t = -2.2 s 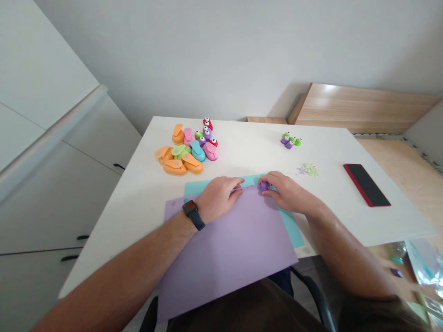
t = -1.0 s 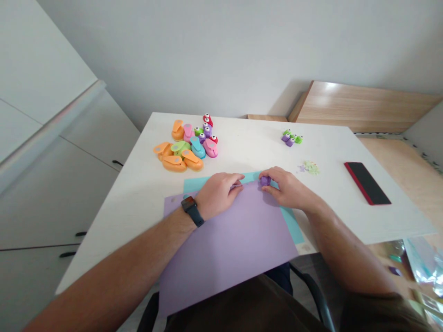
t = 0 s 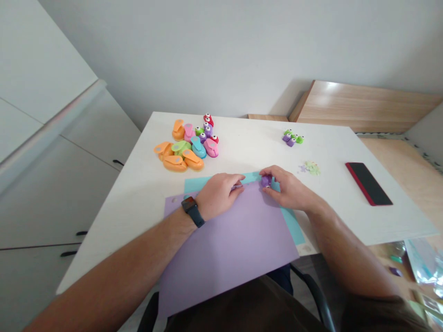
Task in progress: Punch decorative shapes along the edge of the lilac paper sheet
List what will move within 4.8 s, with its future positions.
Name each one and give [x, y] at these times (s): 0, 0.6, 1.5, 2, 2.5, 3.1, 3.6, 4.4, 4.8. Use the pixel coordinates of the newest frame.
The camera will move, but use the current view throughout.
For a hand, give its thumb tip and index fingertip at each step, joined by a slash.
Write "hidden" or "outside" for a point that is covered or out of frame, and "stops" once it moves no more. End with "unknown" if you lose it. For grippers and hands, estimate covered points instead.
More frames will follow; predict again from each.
small purple monster paper punch: [266, 181] [263, 178] [263, 179] [263, 180] [263, 179] [270, 169] [269, 170] [269, 172] [274, 165]
right hand: [268, 189]/[260, 177] [265, 184]/[259, 173] [269, 181]/[267, 179] [269, 181]/[268, 178] [267, 180]/[264, 178] [274, 167]/[273, 168] [273, 169]/[272, 170] [272, 170]/[269, 169] [278, 165]/[274, 162]

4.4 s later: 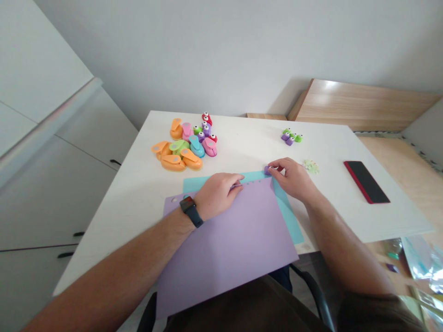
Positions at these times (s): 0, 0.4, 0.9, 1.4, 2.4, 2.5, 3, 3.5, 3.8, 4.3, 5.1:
small purple monster paper punch: [268, 171] [273, 164] [291, 158] [293, 159] [294, 149] stops
small purple monster paper punch: [201, 136] [201, 136] [201, 136] [201, 136] [201, 136] [201, 136] [201, 136] [201, 136] [201, 136] [207, 132] [222, 126]
left hand: [241, 187]/[244, 180] [241, 188]/[244, 180] [242, 188]/[244, 180] [241, 188]/[245, 181] [241, 188]/[245, 181] [241, 188]/[245, 181] [241, 189]/[245, 183] [241, 189]/[244, 184] [241, 190]/[244, 185] [241, 190]/[239, 191] [241, 190]/[243, 183]
right hand: [271, 169]/[268, 168] [277, 164]/[273, 161] [295, 157]/[293, 155] [297, 156]/[296, 154] [295, 147]/[297, 146] [296, 145]/[297, 145] [274, 146]/[276, 142] [214, 133]/[218, 131] [202, 129]/[207, 129] [196, 134]/[200, 133] [224, 126]/[227, 123]

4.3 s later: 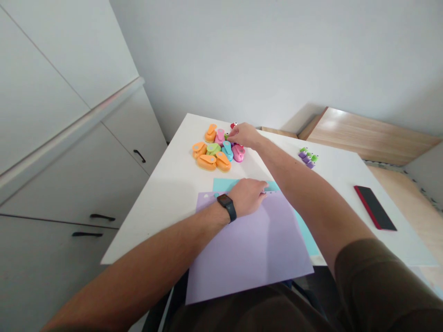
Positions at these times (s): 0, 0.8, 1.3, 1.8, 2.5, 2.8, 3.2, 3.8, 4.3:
small purple monster paper punch: [241, 140] [260, 137] [290, 171] [297, 173] [305, 167] [305, 168] [298, 174] stops
lilac paper sheet: [247, 240] [247, 239] [248, 237] [249, 238] [250, 236] [252, 233] [253, 230] stops
left hand: [267, 195]/[264, 196] [266, 195]/[267, 189] [266, 194]/[268, 189] [267, 193]/[268, 188] [267, 190]/[268, 184] [267, 188]/[268, 182] [266, 185]/[266, 179] stops
right hand: [229, 140]/[231, 140] [263, 137]/[264, 135] [298, 172]/[295, 170] [305, 173]/[301, 172] [309, 171]/[306, 163] [307, 172]/[305, 166] [302, 174]/[298, 169] [301, 175]/[297, 170] [300, 177]/[295, 171]

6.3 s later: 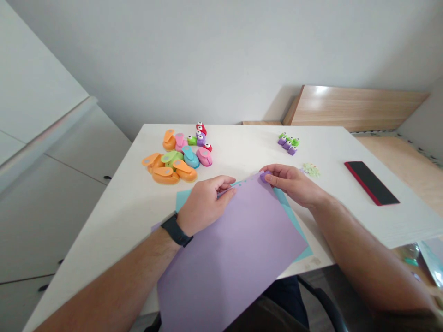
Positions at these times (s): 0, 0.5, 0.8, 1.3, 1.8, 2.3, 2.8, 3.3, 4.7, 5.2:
left hand: [236, 189]/[237, 182] [236, 190]/[237, 182] [236, 190]/[238, 183] [237, 190]/[237, 183] [238, 190]/[238, 183] [238, 191]/[239, 183] [240, 192]/[239, 184] [265, 194]/[253, 172] [274, 187]/[267, 179] [253, 184]/[251, 189]

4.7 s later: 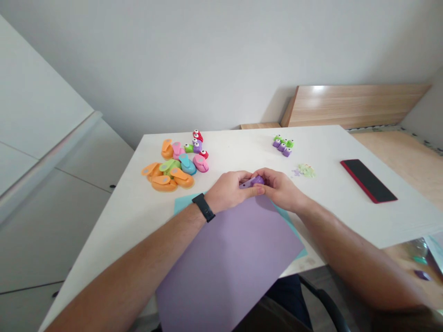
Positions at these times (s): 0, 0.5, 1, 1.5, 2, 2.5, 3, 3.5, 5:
small purple monster paper punch: [258, 182] [258, 181] [259, 177] [272, 169] [294, 165] [291, 166] [292, 167] [290, 162] [282, 155]
lilac paper sheet: [223, 253] [217, 258] [212, 263] [210, 263] [210, 262] [210, 262] [210, 262] [211, 264] [213, 271]
left hand: [265, 190]/[260, 183] [245, 188]/[245, 192] [238, 192]/[237, 198] [238, 194]/[237, 200] [238, 195]/[236, 200] [237, 195]/[237, 200] [238, 195]/[237, 199] [238, 194]/[237, 199] [235, 198]/[235, 200]
right hand: [255, 187]/[252, 181] [255, 184]/[252, 178] [259, 176]/[254, 174] [274, 161]/[268, 170] [292, 157]/[294, 169] [288, 160]/[291, 167] [288, 160]/[291, 168] [284, 163]/[286, 162] [274, 157]/[276, 151]

